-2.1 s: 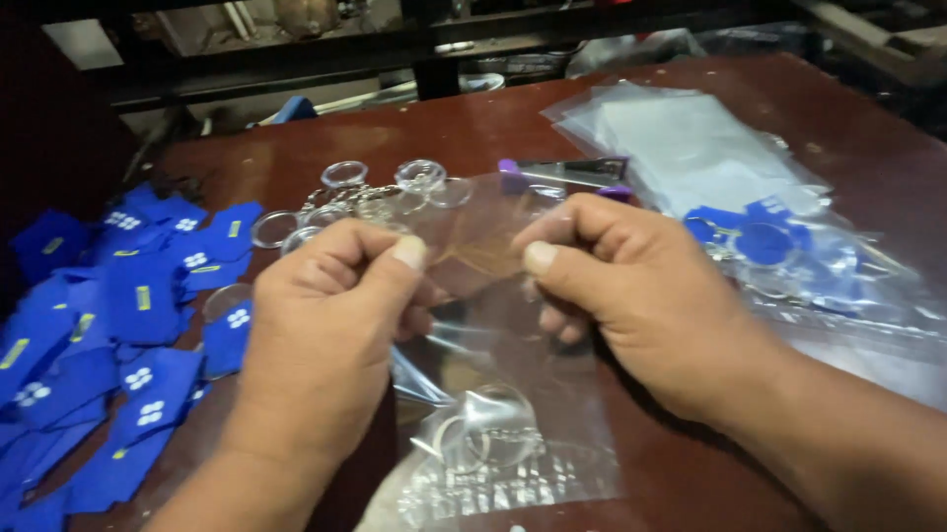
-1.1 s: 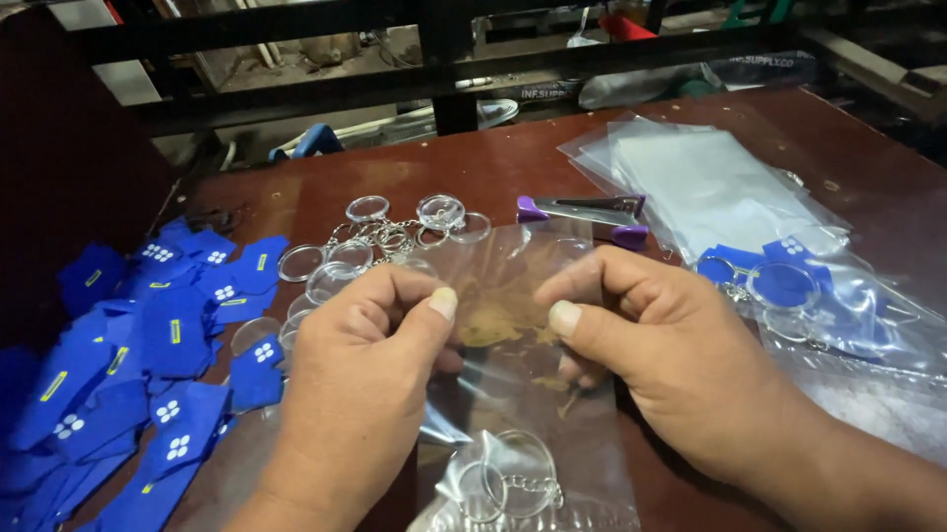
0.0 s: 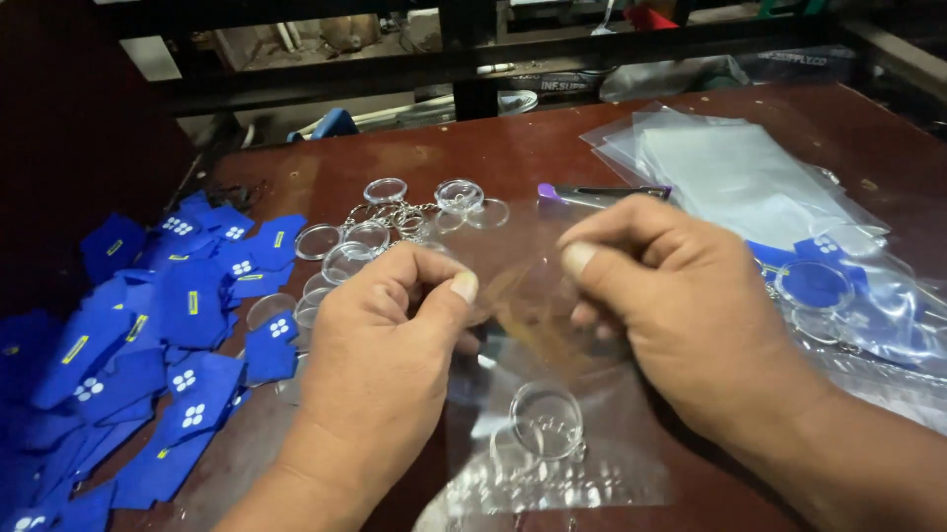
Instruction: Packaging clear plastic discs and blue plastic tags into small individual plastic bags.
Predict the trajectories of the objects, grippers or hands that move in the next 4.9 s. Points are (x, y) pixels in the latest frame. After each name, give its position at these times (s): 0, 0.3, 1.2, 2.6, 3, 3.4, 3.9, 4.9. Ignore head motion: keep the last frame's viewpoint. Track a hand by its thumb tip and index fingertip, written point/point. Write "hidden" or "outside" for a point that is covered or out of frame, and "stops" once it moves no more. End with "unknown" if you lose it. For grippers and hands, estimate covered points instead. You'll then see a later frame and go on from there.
clear plastic bag with keyring: (550, 358) (557, 342) (560, 335) (558, 334) (539, 345) (546, 354) (546, 347) (555, 367)
clear plastic disc: hidden hidden (388, 313) (499, 265) (516, 278) (551, 272) (580, 262) (578, 258)
left hand: (467, 283)/(474, 306) (469, 290)/(478, 308) (290, 287)/(300, 286) (492, 250)/(468, 289) (507, 263)/(479, 301) (502, 278)/(488, 289) (468, 289)/(494, 214) (481, 257)/(491, 275)
right hand: (571, 263)/(557, 256) (564, 263)/(557, 264) (574, 270)/(568, 270) (571, 268)/(563, 236) (540, 298)/(518, 235) (543, 272)/(539, 264) (584, 250)/(585, 266) (577, 242)/(567, 250)

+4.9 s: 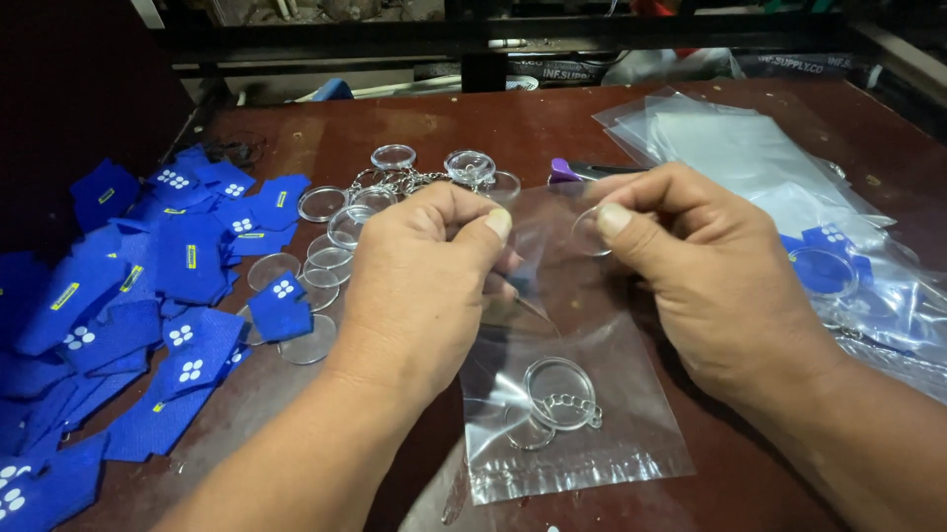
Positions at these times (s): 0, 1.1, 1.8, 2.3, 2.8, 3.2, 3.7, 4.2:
clear plastic bag with keyring: (570, 337) (561, 347) (557, 339) (556, 341) (523, 290) (534, 300) (533, 316) (541, 315)
clear plastic disc: (596, 231) (596, 226) (613, 212) (603, 124) (560, 126) (553, 135) (534, 169) (544, 146)
left hand: (501, 222)/(511, 241) (509, 223)/(512, 249) (504, 234)/(514, 252) (510, 237)/(516, 258) (478, 201)/(489, 197) (477, 210)/(496, 215) (498, 195)/(498, 225) (485, 199)/(489, 223)
right hand: (597, 213)/(587, 220) (603, 220)/(608, 231) (626, 204)/(628, 218) (611, 115)/(612, 133) (560, 115)/(576, 132) (557, 128)/(568, 142) (537, 165)/(542, 171) (551, 136)/(563, 148)

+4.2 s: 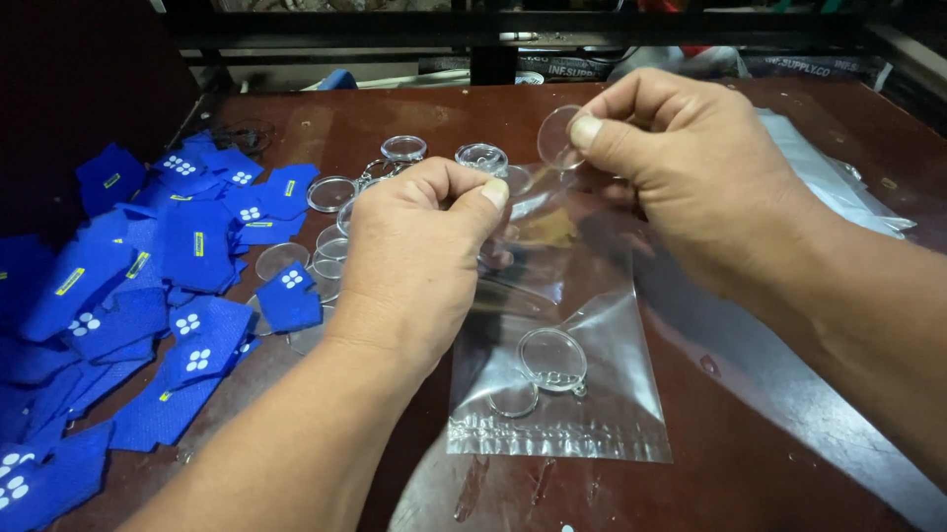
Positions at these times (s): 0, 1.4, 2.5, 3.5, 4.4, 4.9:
clear plastic disc: (562, 137) hidden (632, 119) (600, 123) (590, 126) (577, 170)
right hand: (570, 127)/(583, 140) (617, 322)/(662, 324) (630, 104)/(628, 106) (602, 104)/(602, 120) (596, 99)/(593, 130) (567, 153)/(574, 166)

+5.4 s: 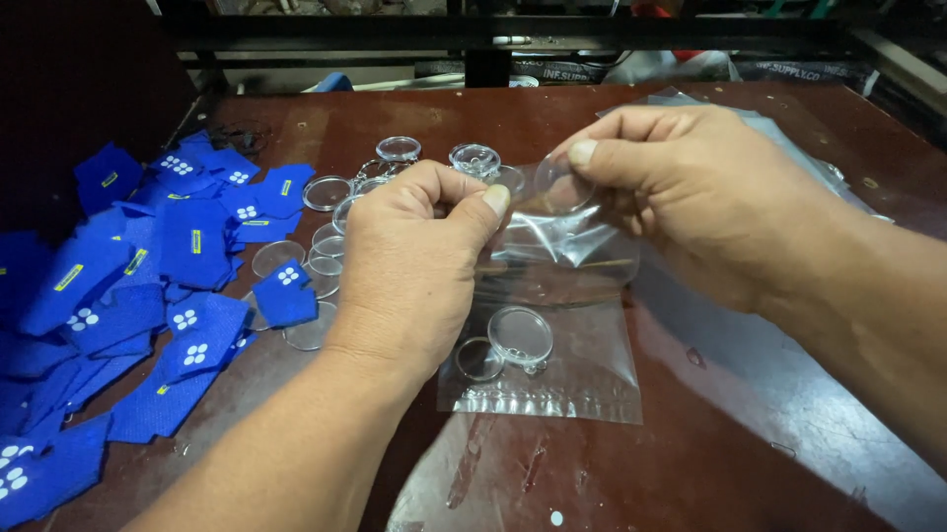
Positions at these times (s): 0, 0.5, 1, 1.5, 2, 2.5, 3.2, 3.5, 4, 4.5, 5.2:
clear plastic bag with keyring: (547, 293) (548, 288) (536, 305) (536, 307) (539, 305) stops
clear plastic disc: (564, 180) (520, 270) (556, 233) (596, 192) (639, 147) (572, 158) (570, 169) (566, 193) (573, 169) (563, 172) (560, 243)
right hand: (570, 151)/(556, 169) (610, 173)/(591, 169) (549, 296)/(506, 255) (550, 281)/(565, 265) (630, 124)/(645, 125) (556, 143)/(587, 157) (564, 143)/(575, 158) (556, 177)/(566, 179) (562, 150)/(568, 159) (554, 148)/(564, 158) (575, 140)/(566, 144)

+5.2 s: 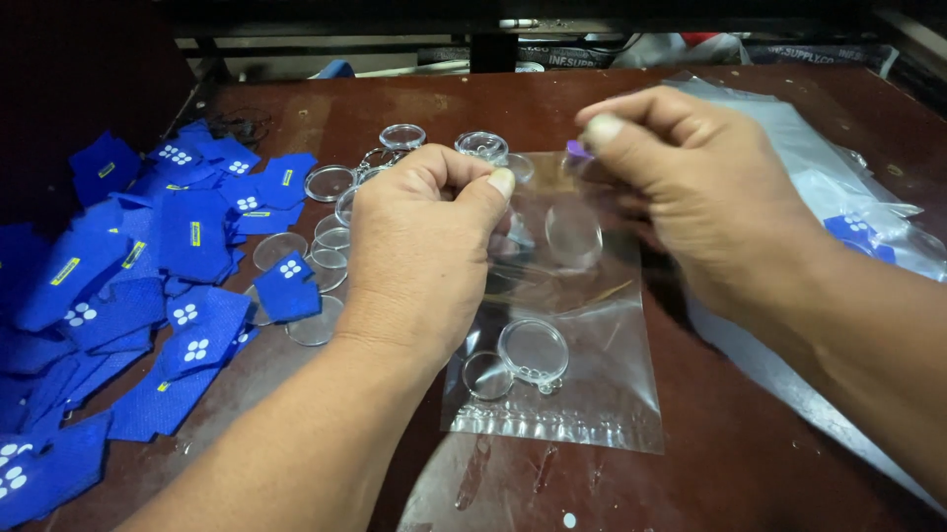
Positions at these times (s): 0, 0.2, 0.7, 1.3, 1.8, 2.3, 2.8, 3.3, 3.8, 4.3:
clear plastic disc: (573, 233) (605, 339) (593, 345) (634, 331) (669, 200) (583, 145) (578, 146) (581, 146) (559, 195) (522, 262)
right hand: (589, 125)/(579, 129) (668, 128)/(643, 129) (586, 369)/(557, 324) (608, 350)/(627, 334) (665, 187)/(674, 181) (585, 123)/(581, 145) (578, 127)/(572, 136) (584, 125)/(580, 136) (568, 160)/(563, 197) (583, 233)/(547, 234)

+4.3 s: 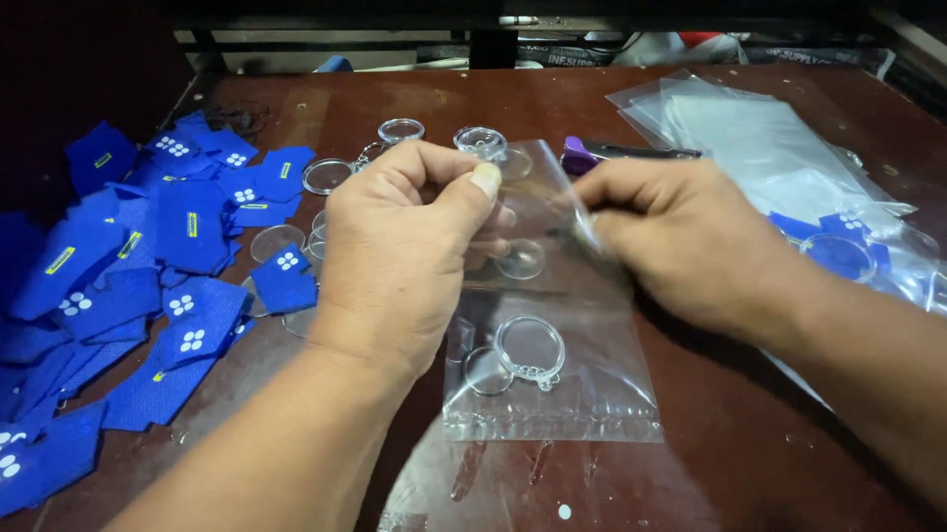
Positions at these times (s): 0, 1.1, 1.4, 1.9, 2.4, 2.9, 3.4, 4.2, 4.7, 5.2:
clear plastic disc: (519, 259) (651, 183) (660, 134) (576, 162) (580, 159) (574, 171) (652, 326) (646, 326) (634, 318) (640, 312)
left hand: (492, 171)/(490, 185) (488, 176)/(493, 190) (490, 176)/(496, 192) (494, 172)/(497, 190) (498, 182)/(501, 198) (507, 183)/(509, 202) (500, 179)/(503, 200) stops
right hand: (581, 230)/(545, 231) (634, 162)/(646, 160) (663, 111)/(680, 114) (574, 141)/(591, 152) (576, 138)/(599, 140) (571, 149)/(592, 152) (664, 158)/(654, 153) (637, 346)/(613, 322) (636, 345)/(625, 309) (634, 335)/(627, 298)

